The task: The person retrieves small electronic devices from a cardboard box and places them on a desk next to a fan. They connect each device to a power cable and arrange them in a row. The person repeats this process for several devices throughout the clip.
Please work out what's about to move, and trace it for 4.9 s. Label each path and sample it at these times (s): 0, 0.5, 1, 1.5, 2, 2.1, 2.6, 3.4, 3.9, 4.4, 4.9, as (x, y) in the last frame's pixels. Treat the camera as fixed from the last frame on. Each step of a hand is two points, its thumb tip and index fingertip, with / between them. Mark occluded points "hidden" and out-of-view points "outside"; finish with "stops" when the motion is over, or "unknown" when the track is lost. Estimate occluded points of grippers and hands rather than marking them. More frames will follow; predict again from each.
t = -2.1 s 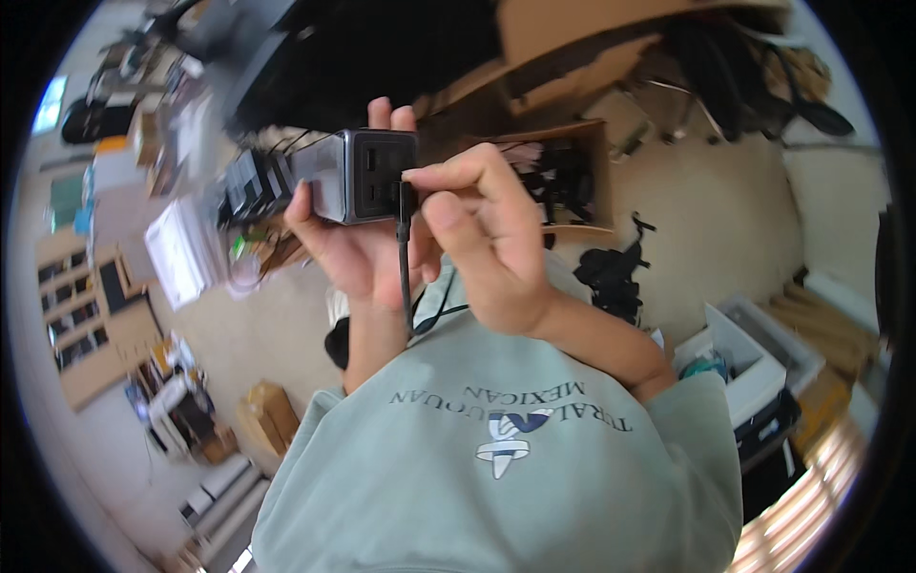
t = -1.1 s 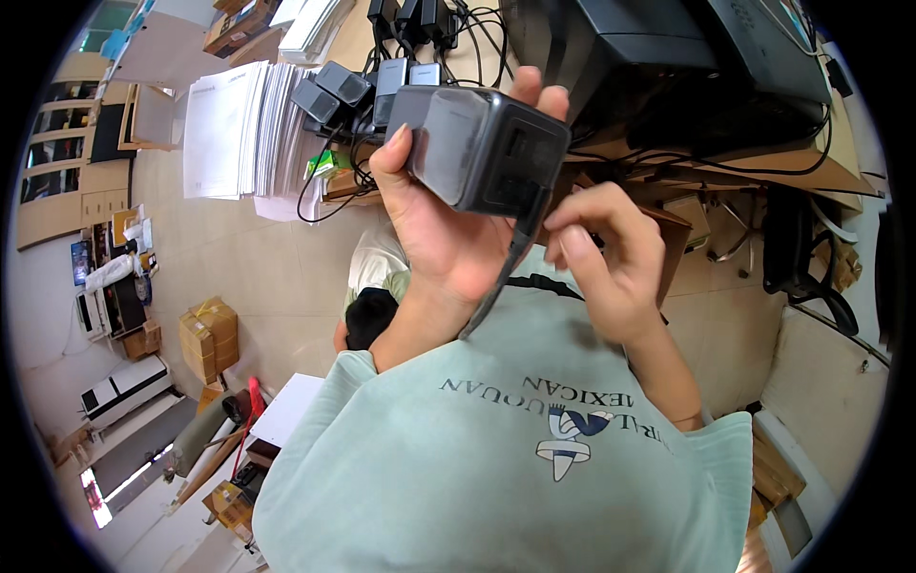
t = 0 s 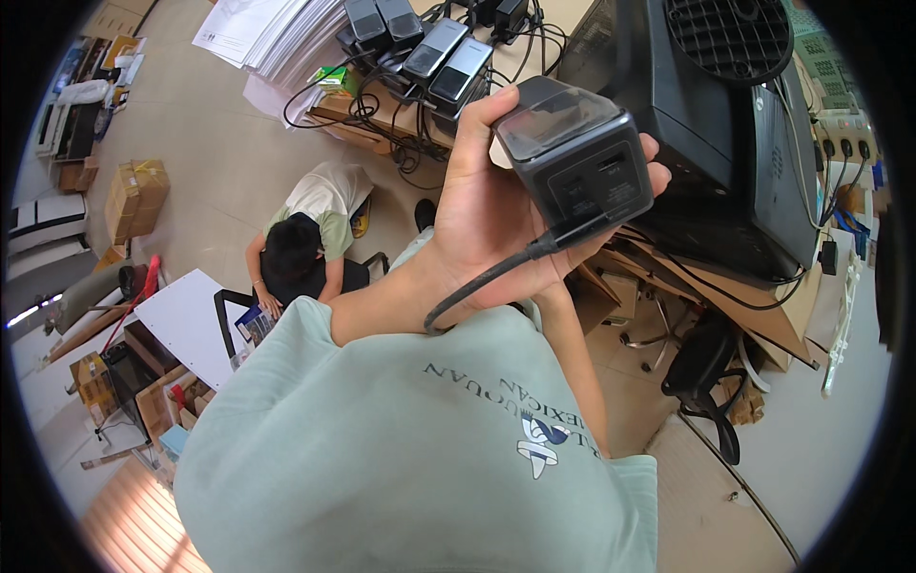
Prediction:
gray power bank: (570, 155) (458, 111) (379, 112) (420, 110) (476, 140) (484, 141) (475, 163) (473, 78) (428, 88) (503, 125) (513, 136)
black charging cable: (458, 297) (397, 280) (445, 181) (450, 188) (509, 194) (518, 174) (513, 130) (587, 183) (635, 131) (541, 133) (536, 155)
left hand: (495, 82)/(616, 121) (393, 62)/(501, 77) (377, 121)/(386, 100) (425, 133)/(438, 110) (468, 163)/(475, 168) (479, 162)/(486, 170) (454, 191)/(471, 188) (434, 119)/(471, 114) (429, 123)/(430, 114) (497, 145)/(502, 171) (508, 164)/(520, 170)
right hand: (487, 235)/(486, 221) (485, 271)/(490, 253) (578, 122)/(574, 90) (460, 142)/(466, 137) (518, 139)/(534, 120) (534, 121)/(543, 110) (575, 79)/(551, 90) (496, 140)/(483, 141) (580, 232)/(563, 238) (498, 131)/(478, 143) (509, 141)/(487, 143)

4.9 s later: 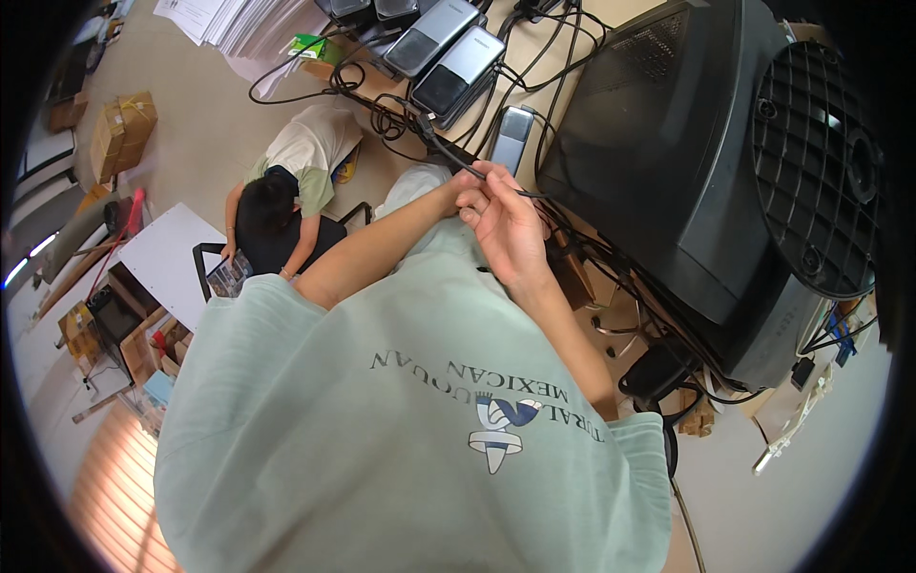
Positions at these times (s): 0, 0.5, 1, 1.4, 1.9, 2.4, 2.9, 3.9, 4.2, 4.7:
black charging cable: (527, 193) (519, 213) (547, 128) (567, 77) (557, 124) (570, 142) (574, 154) stops
left hand: (500, 167)/(514, 172) (446, 168)/(463, 172) (496, 70)/(515, 88) (551, 26)/(563, 35) outside outside outside stops
right hand: (498, 172)/(474, 166) (504, 184)/(486, 180) (517, 172)/(532, 164) (561, 53)/(568, 53) (526, 20)/(533, 19) (530, 9)/(538, 14) (534, 18)/(540, 17) (532, 19)/(536, 16) (534, 17)/(538, 12) (536, 12)/(541, 9)

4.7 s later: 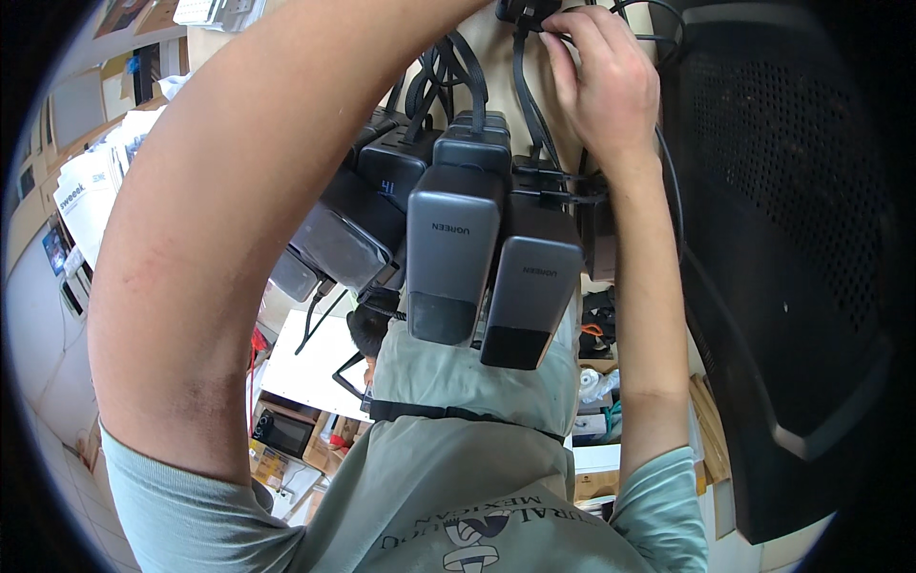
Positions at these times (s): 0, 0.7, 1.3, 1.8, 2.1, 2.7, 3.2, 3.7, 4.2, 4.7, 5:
black charging cable: (673, 175) (684, 172) (676, 171) (641, 114) stops
right hand: (556, 34)/(561, 26) (540, 31)/(570, 15) (530, 23)/(563, 14) (616, 222)/(619, 191) (585, 341)/(584, 329) (549, 375)/(544, 371) (564, 399)/(561, 398) (738, 326)/(735, 322) (580, 344)/(580, 333) (617, 329)/(614, 319) (599, 343)/(597, 334)

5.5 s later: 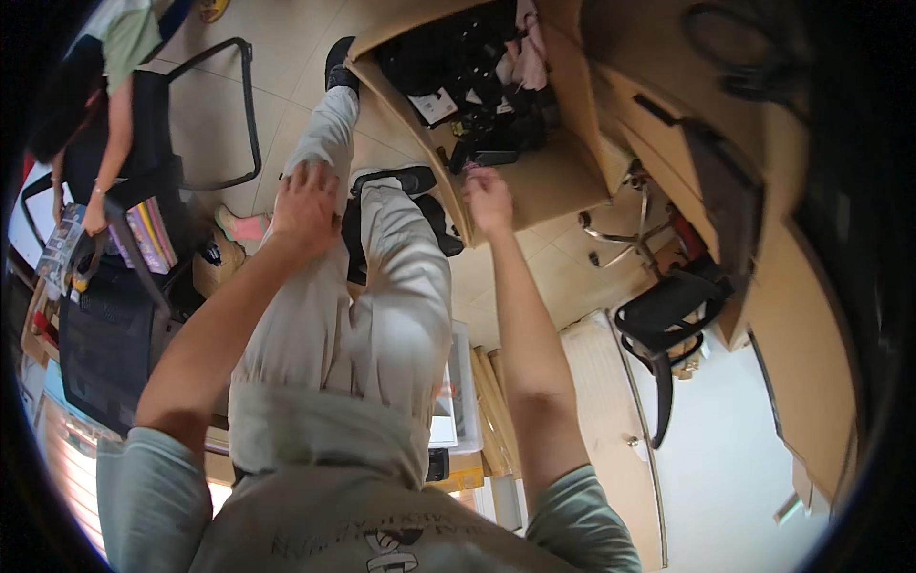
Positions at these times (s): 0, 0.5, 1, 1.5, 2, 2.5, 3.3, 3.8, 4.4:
gray power bank: hidden hidden hidden (488, 118) (488, 118) (496, 137) (481, 135) (491, 128) (489, 125)
black charging cable: hidden hidden (460, 99) (439, 153) (453, 183) (457, 110) (423, 227) (464, 230) (465, 237)
left hand: (333, 219)/(329, 172) (398, 245)/(405, 221) (448, 194)/(435, 193) (454, 76)/(463, 93) (446, 64)/(461, 77) (469, 113)/(479, 124) (498, 118)/(490, 126) (479, 83)/(475, 109) (478, 91)/(482, 116)
right hand: (472, 179)/(471, 176) (467, 81)/(480, 75) (457, 95)/(462, 97) (443, 190)/(443, 205) (478, 242)/(479, 242) (502, 149)/(501, 154) (467, 168)/(501, 145) (570, 222)/(538, 200) (550, 182)/(531, 167)

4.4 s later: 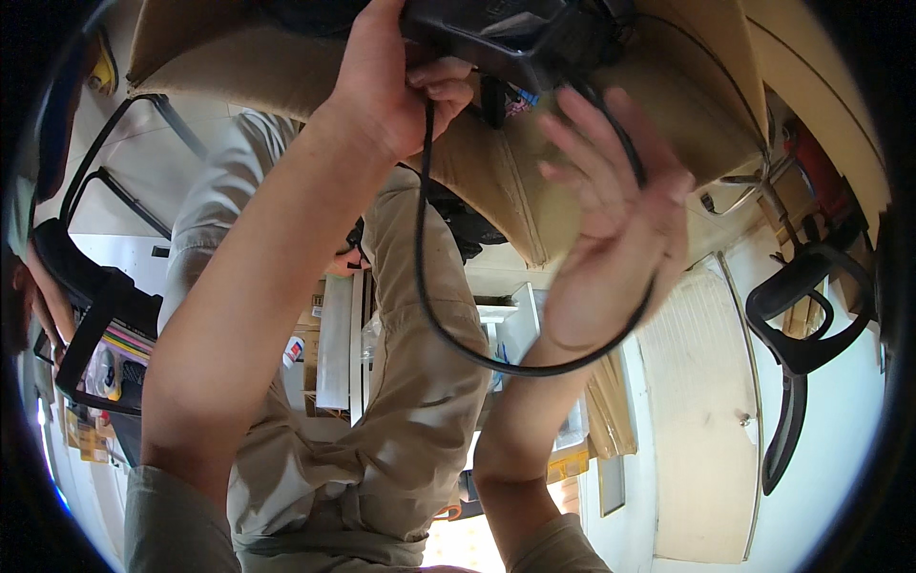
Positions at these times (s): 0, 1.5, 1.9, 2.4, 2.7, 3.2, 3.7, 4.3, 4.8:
gray power bank: (494, 32) (261, 533) hidden hidden hidden hidden hidden hidden hidden
black charging cable: (465, 352) outside hidden hidden hidden hidden hidden hidden hidden
left hand: outside/(449, 13) (74, 434)/(200, 431) unknown
right hand: (688, 160)/(618, 109) outside unknown

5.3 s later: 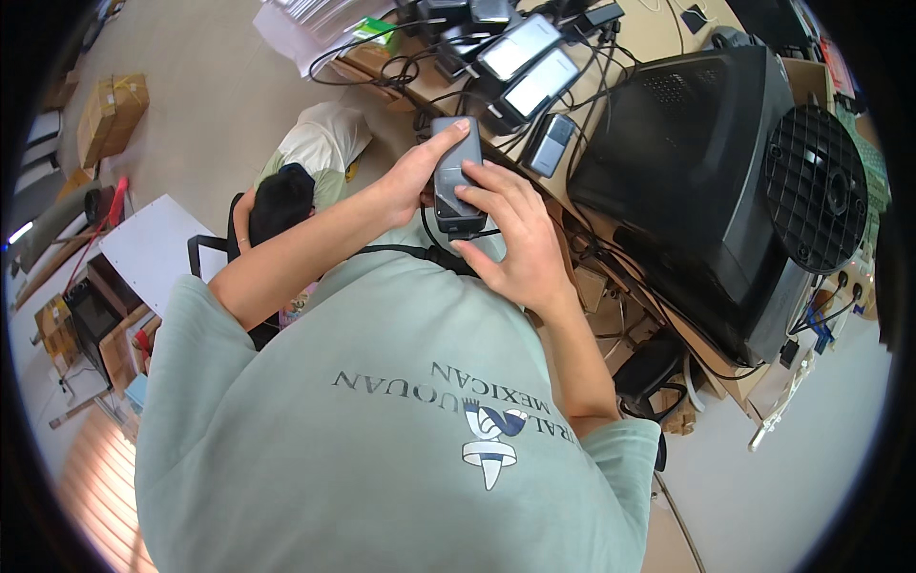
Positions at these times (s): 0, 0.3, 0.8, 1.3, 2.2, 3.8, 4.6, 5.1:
gray power bank: (457, 175) (510, 196) (545, 178) (564, 177) (484, 141) (534, 185) (565, 157) (565, 153)
black charging cable: (435, 244) (471, 230) (514, 219) (497, 190) (557, 290) (710, 74) (657, 75) (612, 102)
left hand: (463, 126)/(470, 155) (520, 154)/(510, 187) (561, 165)/(541, 167) (480, 138)/(489, 133) (470, 52)/(526, 105) (517, 185)/(505, 177) (558, 174)/(532, 147) (536, 199)/(526, 173)
right hand: (466, 243)/(465, 190) (496, 253)/(516, 189) (533, 211)/(572, 167) (564, 224)/(586, 160) (544, 208)/(514, 196) unknown

